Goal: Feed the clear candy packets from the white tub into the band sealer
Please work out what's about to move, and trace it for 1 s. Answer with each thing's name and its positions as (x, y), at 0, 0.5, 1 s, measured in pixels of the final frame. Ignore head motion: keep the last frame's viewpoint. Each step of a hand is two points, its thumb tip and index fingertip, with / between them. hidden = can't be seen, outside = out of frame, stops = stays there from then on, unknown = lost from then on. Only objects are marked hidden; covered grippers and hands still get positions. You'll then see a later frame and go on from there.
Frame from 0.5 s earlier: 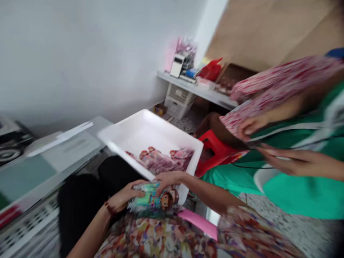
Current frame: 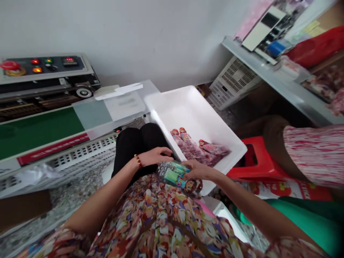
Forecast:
clear candy packet with green doll print: (179, 178) (174, 178) (174, 185)
left hand: (173, 159)/(172, 155) (159, 175)/(163, 172) (164, 185)/(162, 179)
right hand: (183, 180)/(180, 173) (185, 182)/(180, 176) (184, 190)/(177, 177)

